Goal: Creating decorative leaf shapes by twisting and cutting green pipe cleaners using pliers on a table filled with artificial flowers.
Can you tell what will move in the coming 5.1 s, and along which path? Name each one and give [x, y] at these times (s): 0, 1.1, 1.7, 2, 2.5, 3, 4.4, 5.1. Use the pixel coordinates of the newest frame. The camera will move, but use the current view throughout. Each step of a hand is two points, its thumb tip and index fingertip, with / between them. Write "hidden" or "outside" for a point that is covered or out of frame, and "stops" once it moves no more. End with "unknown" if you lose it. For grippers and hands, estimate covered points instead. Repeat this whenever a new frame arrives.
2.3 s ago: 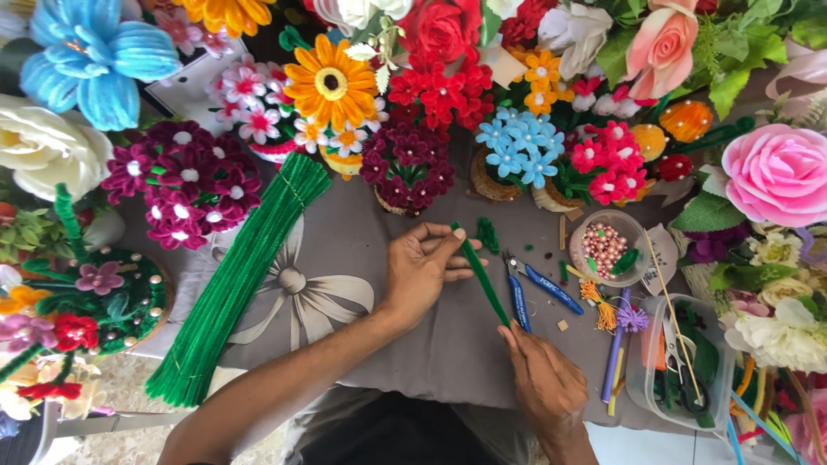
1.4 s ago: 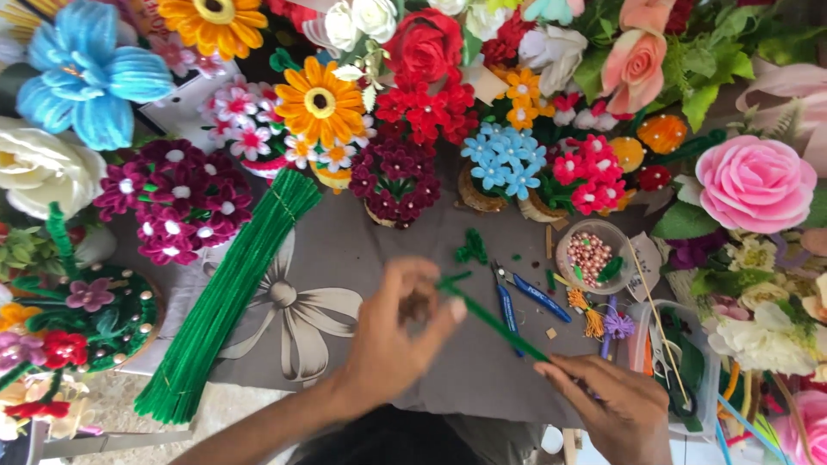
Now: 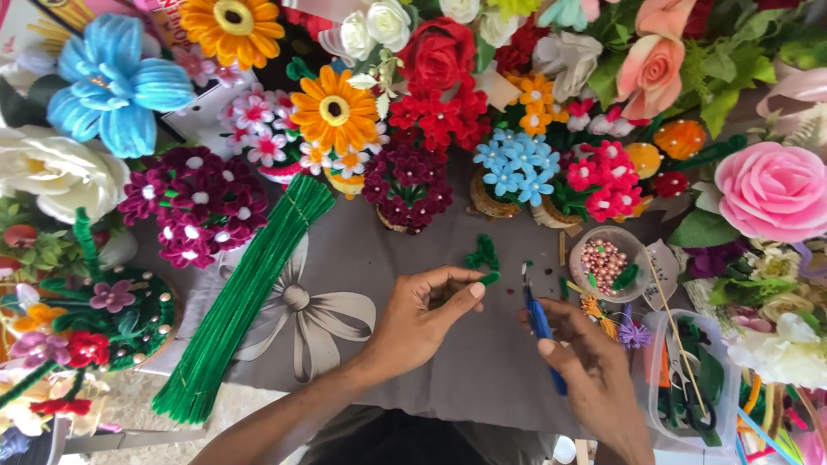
blue-handled cutting pliers: [539, 320] [512, 325] [512, 324] [513, 325] [509, 326] [508, 324] [523, 325] [529, 295]
green pipe cleaner: [481, 280] [475, 278] [477, 282] [478, 281] [475, 279] [474, 279] [462, 266] [469, 269]
left hand: [480, 289]/[489, 281] [483, 283]/[489, 278] [482, 288]/[490, 280] [483, 290]/[489, 278] [481, 286]/[492, 281] [480, 285]/[490, 274] [461, 272]/[470, 268] [467, 281]/[472, 274]
right hand: [539, 334]/[528, 305] [541, 330]/[484, 328] [538, 324]/[486, 327] [536, 322]/[490, 329] [529, 324]/[485, 331] [530, 322]/[483, 329] [544, 334]/[510, 344] [519, 316]/[543, 291]

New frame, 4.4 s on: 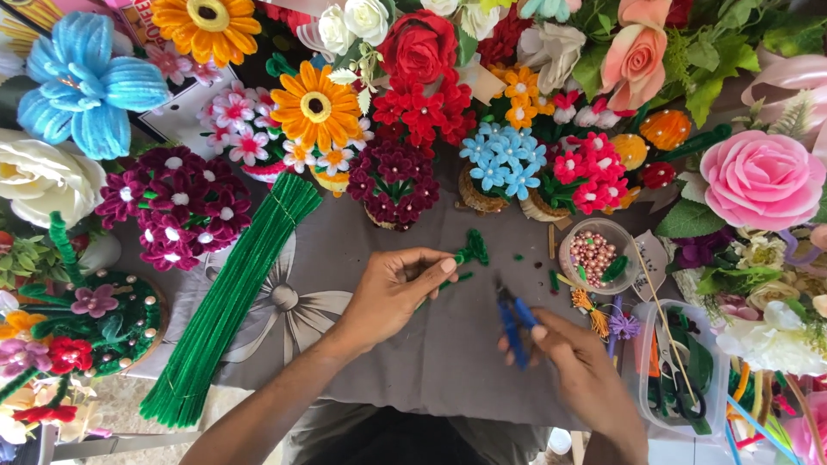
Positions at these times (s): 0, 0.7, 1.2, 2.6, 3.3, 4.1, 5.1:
blue-handled cutting pliers: [513, 319] [518, 288] [513, 280] stops
green pipe cleaner: [452, 261] [459, 264] [453, 291] [471, 301] [465, 298] [464, 302] [456, 303]
left hand: [451, 267]/[461, 263] [457, 276]/[463, 269] [449, 296]/[454, 291] [463, 307]/[477, 302] [461, 304]/[468, 305] [460, 308]/[472, 307] [434, 302]/[440, 302]
right hand: [535, 328]/[503, 338] [511, 310]/[534, 284] [461, 298]/[453, 297] [486, 308]/[482, 304] [475, 306]/[473, 302] [473, 314]/[474, 310] [480, 321]/[476, 304]

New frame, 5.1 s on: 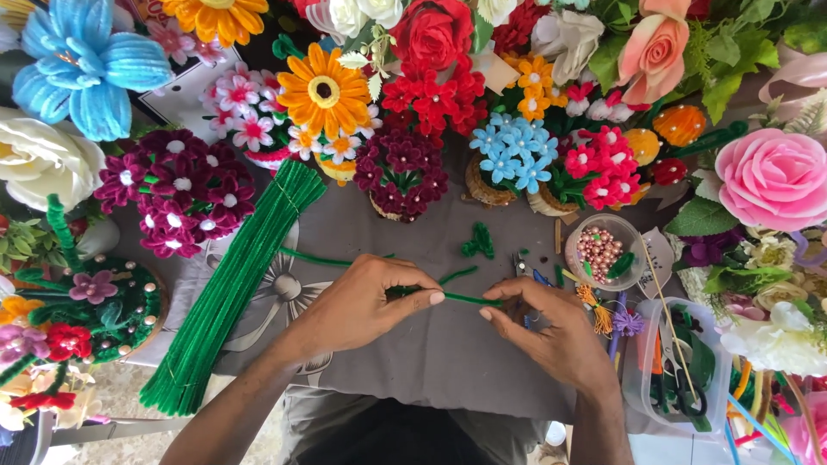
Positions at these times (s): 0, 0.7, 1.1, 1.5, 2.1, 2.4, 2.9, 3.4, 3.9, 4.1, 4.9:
green pipe cleaner: [463, 298] [444, 287] [438, 275] [427, 282] [458, 302] [463, 302] [474, 303] [466, 282] [482, 253] stops
left hand: [441, 297]/[447, 297] [412, 286]/[415, 292] [410, 264]/[418, 256] [405, 246]/[435, 248] [451, 260]/[470, 266] [486, 267]/[501, 277] [499, 280]/[502, 302] [491, 267]/[496, 274] [481, 255]/[488, 256] [482, 255]/[491, 256] [490, 248]/[500, 250]
right hand: [486, 317]/[482, 300] [498, 307]/[496, 296] [496, 307]/[491, 302] [477, 310]/[474, 309] [498, 281]/[496, 267] [493, 275]/[493, 255] [491, 279]/[490, 251] [492, 268]/[495, 253] [498, 259]/[500, 245] stops

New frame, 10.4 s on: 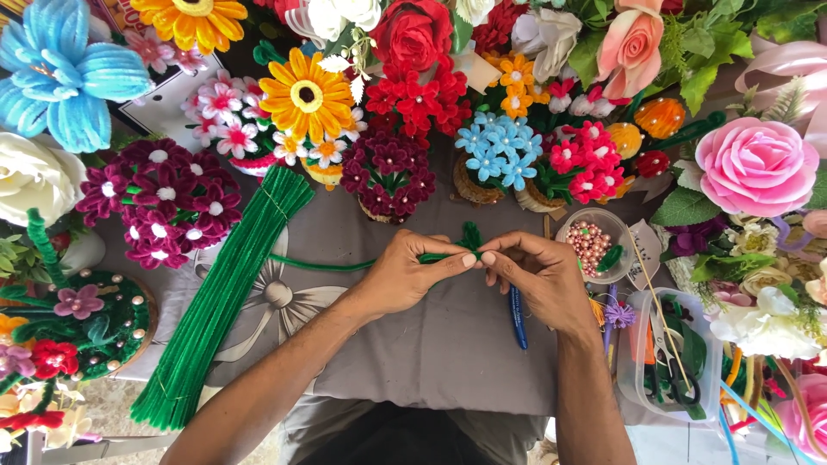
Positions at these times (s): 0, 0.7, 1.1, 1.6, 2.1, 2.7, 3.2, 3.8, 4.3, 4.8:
green pipe cleaner: [461, 256] [470, 251] [476, 246] [480, 244] [480, 242] [481, 242] [480, 240] [482, 240] [489, 231] [464, 249]
left hand: [477, 256]/[484, 254] [468, 265]/[471, 234] [469, 256]/[471, 245] [464, 254]/[480, 242] [459, 251]/[470, 236] [452, 257]/[470, 239] [466, 261]/[471, 238] [456, 257]/[457, 246] [456, 280]/[448, 268] [457, 279]/[455, 278]
right hand: [486, 257]/[483, 254] [495, 243]/[494, 244] [487, 247]/[485, 246] [493, 241]/[491, 241] [500, 239]/[498, 239] [504, 237]/[500, 239] [513, 233]/[508, 234] [513, 234]/[510, 239] [527, 227]/[524, 227] [495, 250]/[490, 247]

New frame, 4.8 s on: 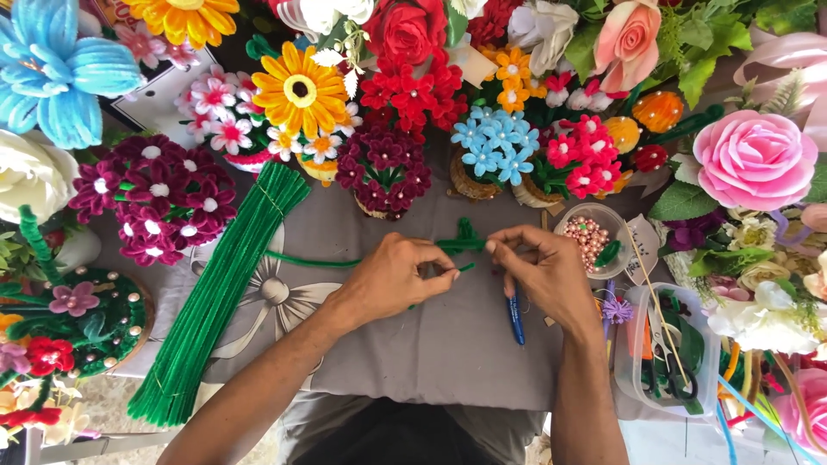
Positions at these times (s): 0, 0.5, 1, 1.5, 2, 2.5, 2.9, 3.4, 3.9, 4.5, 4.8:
green pipe cleaner: [461, 244] [472, 254] [471, 252] [470, 254] [478, 243] [473, 242] [478, 241] [466, 248] [461, 246] [460, 240] [457, 238]
left hand: [454, 274]/[452, 273] [462, 261]/[466, 253] [465, 260]/[475, 258] [469, 261]/[475, 265] [465, 249]/[468, 246] [462, 256]/[465, 234] [461, 242]/[468, 228] [463, 250]/[465, 229] [462, 245]/[462, 228] [460, 234]/[456, 222] [458, 232]/[453, 224]
right hand: [492, 245]/[487, 242] [490, 262]/[487, 247] [484, 259]/[480, 254] [486, 261]/[478, 262] [492, 251]/[491, 237] [496, 238]/[495, 242] [500, 236]/[501, 238] [469, 248]/[468, 245] [466, 253]/[462, 246] [455, 253]/[464, 236] [453, 248]/[460, 241]

